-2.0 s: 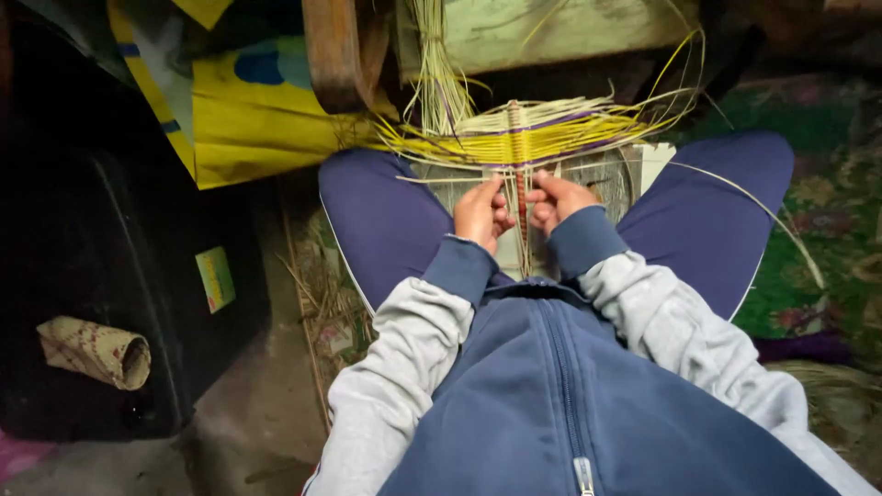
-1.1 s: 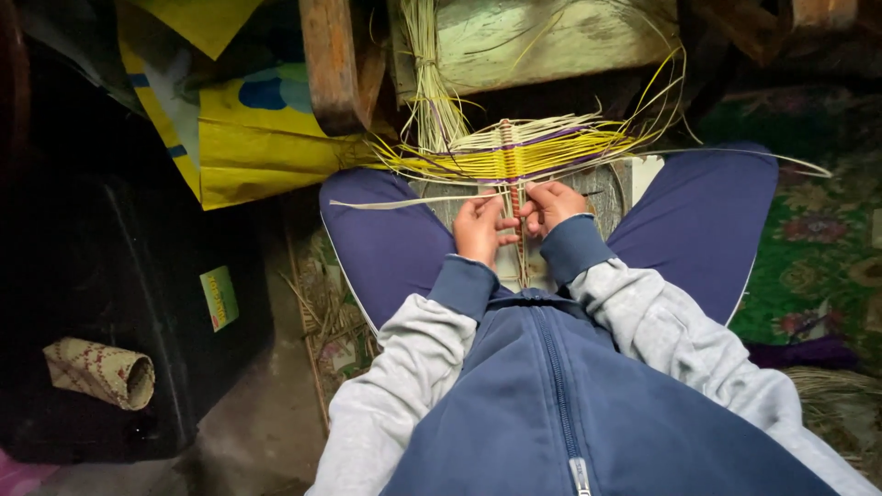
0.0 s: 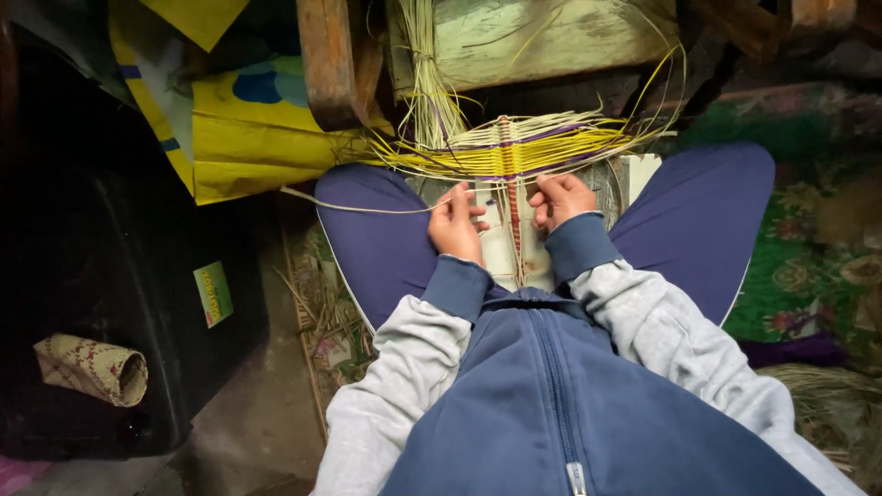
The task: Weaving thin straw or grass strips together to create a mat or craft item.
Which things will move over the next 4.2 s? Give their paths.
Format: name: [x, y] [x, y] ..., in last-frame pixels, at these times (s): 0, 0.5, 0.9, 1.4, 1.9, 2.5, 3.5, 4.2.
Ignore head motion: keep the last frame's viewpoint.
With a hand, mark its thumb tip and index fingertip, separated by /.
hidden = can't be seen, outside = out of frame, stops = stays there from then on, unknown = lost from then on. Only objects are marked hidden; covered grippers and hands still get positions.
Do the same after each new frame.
left hand: [457, 188]/[463, 186] [478, 186]/[480, 187] [479, 187]/[477, 189] [470, 189]/[473, 191] [480, 184]/[478, 190] [478, 188]/[480, 193] [484, 189]/[472, 183] [439, 183]/[430, 182]
right hand: [542, 179]/[545, 181] [532, 180]/[534, 182] [533, 179]/[537, 179] [532, 182]/[536, 181] [525, 181]/[529, 180] [525, 180]/[529, 183] [524, 183]/[521, 182] [540, 185]/[544, 181]

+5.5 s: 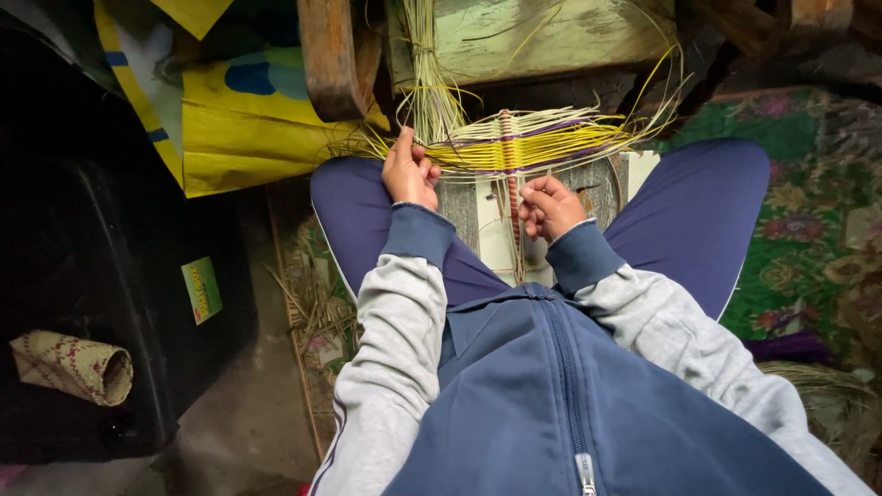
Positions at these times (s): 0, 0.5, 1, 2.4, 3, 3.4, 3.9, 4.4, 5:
pale straw strip: [412, 94] [409, 92] [406, 91] [412, 115] [494, 157] [442, 151] [506, 168] [529, 172] [579, 157]
tied bundle of pale straw: [427, 66] [427, 66] [427, 66] [427, 66] [483, 77] [473, 78] [455, 77] stops
left hand: [404, 124]/[407, 136] [391, 124]/[409, 138] [383, 128]/[380, 120] [397, 162]/[397, 149] [471, 197]/[481, 195] [427, 166]/[442, 158] [364, 158]/[366, 146] [488, 174]/[486, 166] [426, 160]/[424, 159]
right hand: [528, 191]/[528, 189] [527, 191]/[527, 188] [525, 190]/[525, 189] [505, 204]/[503, 203] [519, 183]/[508, 203] [474, 248]/[474, 249] [673, 139]/[660, 141] [522, 179]/[519, 178] [582, 148]/[580, 154]

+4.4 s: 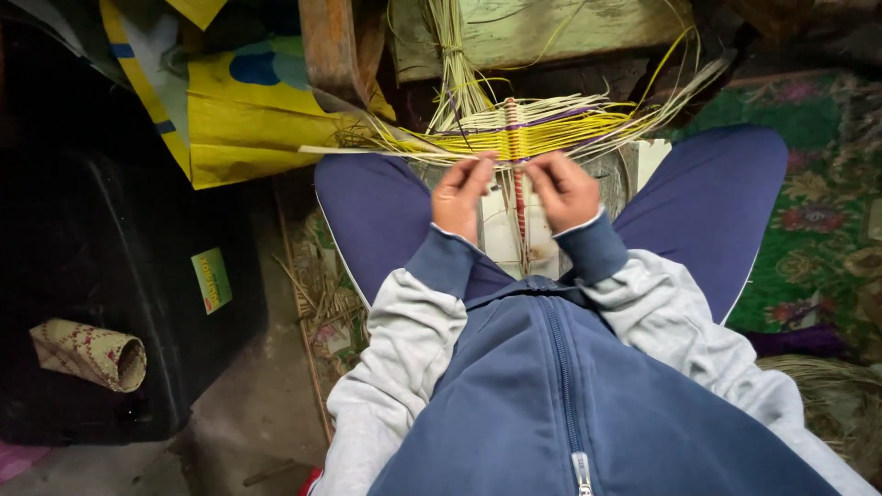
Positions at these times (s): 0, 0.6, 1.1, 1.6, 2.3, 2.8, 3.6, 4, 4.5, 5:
pale straw strip: [531, 160] [582, 145] [622, 121] [702, 214] [715, 214] [719, 210] [649, 181] [605, 148] [576, 158] [547, 166]
left hand: [488, 163]/[487, 155] [424, 148]/[423, 148] [516, 172]/[511, 170] [521, 181]/[519, 179] [513, 171]/[507, 166] [516, 172]/[512, 166] [432, 159]/[435, 162] [513, 176]/[497, 155] [479, 162]/[478, 170] [474, 167]/[465, 156]
right hand: [523, 168]/[520, 167] [587, 135]/[585, 141] [512, 166]/[515, 146] [509, 175]/[513, 169] [516, 176]/[517, 171] [518, 173]/[516, 165] [546, 159]/[550, 160] [530, 165]/[528, 162] [520, 169]/[523, 168] [531, 167]/[531, 165]

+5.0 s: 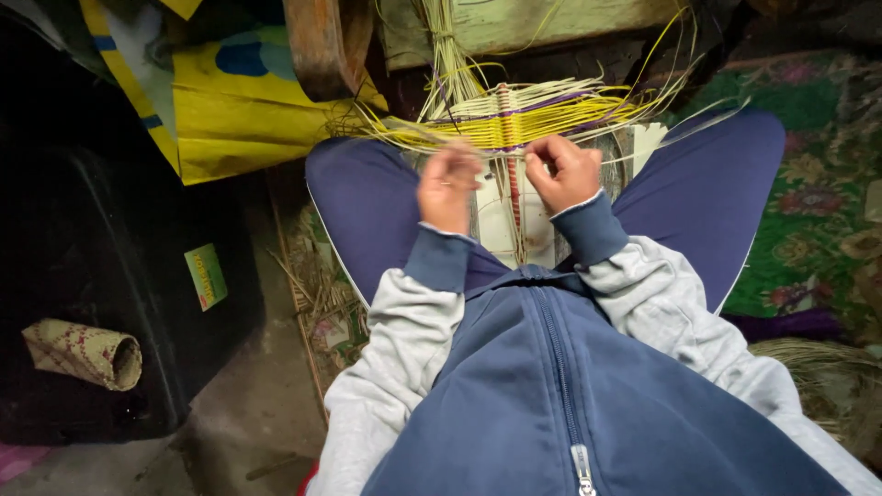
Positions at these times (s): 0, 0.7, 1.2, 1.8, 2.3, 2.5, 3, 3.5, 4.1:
pale straw strip: [544, 157] [493, 159] [504, 160] [504, 160] [509, 157] stops
left hand: [470, 159]/[461, 148] [445, 151]/[441, 155] [514, 165]/[506, 155] [429, 153]/[423, 155] [509, 162]/[504, 161] [481, 152]/[478, 156] [466, 155]/[465, 156] [465, 154]/[465, 157] [511, 164]/[505, 159]
right hand: [528, 158]/[528, 156] [529, 158]/[532, 157] [512, 165]/[515, 165] [543, 156]/[549, 156] [512, 165]/[517, 165] [527, 162]/[531, 160] [558, 144]/[552, 141] [523, 166]/[527, 155] [516, 172]/[520, 167]

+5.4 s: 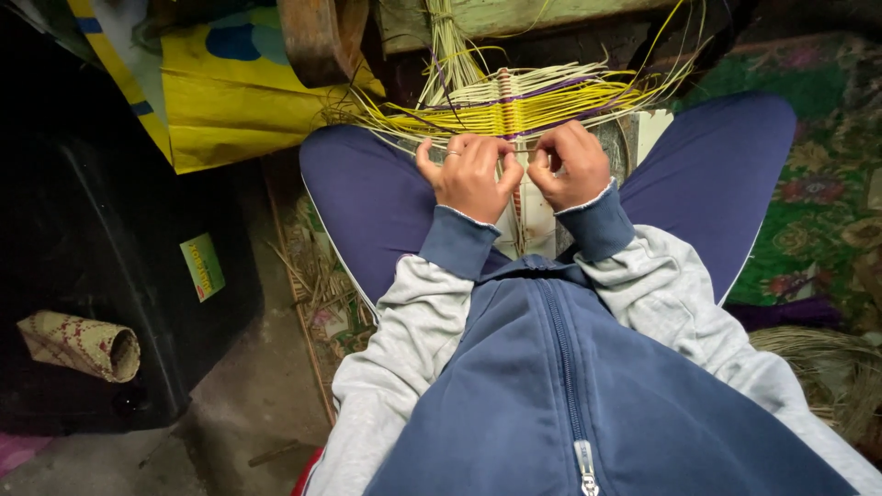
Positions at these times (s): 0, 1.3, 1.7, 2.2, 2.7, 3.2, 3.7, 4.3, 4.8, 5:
pale straw strip: [517, 150] [525, 143] [561, 132] [562, 139] [579, 134] [617, 119] [649, 106] [627, 111] [622, 115] [620, 115]
left hand: [510, 148]/[507, 151] [508, 148]/[507, 148] [489, 149]/[490, 144] [499, 152]/[502, 149] [494, 159]/[494, 154] [486, 157]/[484, 153] [483, 162]/[480, 157] [508, 166]/[508, 161] [501, 160]/[502, 157] [498, 156]/[500, 155]
right hand: [537, 149]/[539, 153] [529, 142]/[531, 141] [588, 125]/[599, 76] [537, 148]/[538, 151] [577, 141]/[595, 92] [586, 134]/[597, 101] [632, 117]/[635, 100] [537, 154]/[536, 148] [538, 156]/[539, 151] [532, 156]/[534, 155]

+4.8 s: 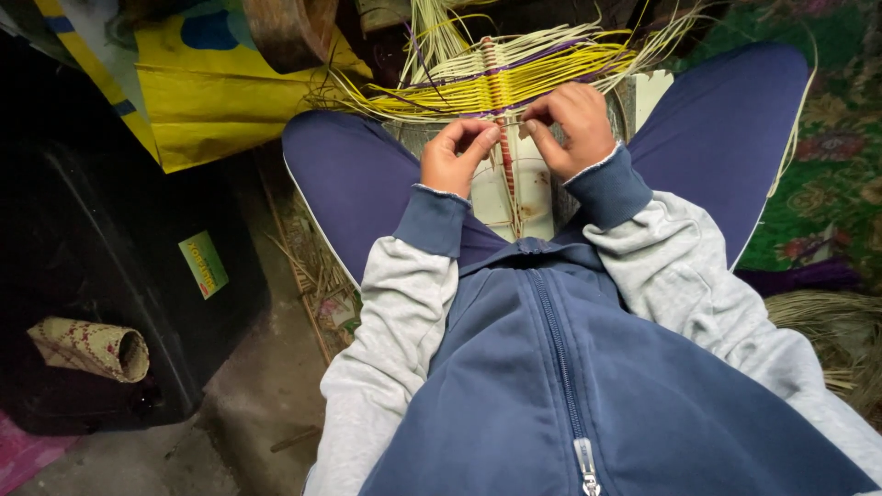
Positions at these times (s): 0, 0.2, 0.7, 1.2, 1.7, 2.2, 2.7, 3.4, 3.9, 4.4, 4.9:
pale straw strip: [620, 76] [617, 76] [610, 95] [609, 105] [602, 113] [607, 130] [613, 130] stops
left hand: [493, 135]/[493, 131] [489, 130]/[491, 129] [485, 148]/[484, 159] [484, 136]/[498, 138] [484, 137]/[498, 142] [498, 138]/[501, 146] [491, 145]/[493, 146] [483, 141]/[483, 144] [485, 141]/[485, 142] [477, 142]/[474, 150] [477, 148]/[486, 138]
right hand: [530, 127]/[531, 122] [524, 129]/[527, 127] [538, 149]/[550, 149] [531, 133]/[543, 135] [530, 135]/[539, 137] [520, 138]/[524, 135] stops

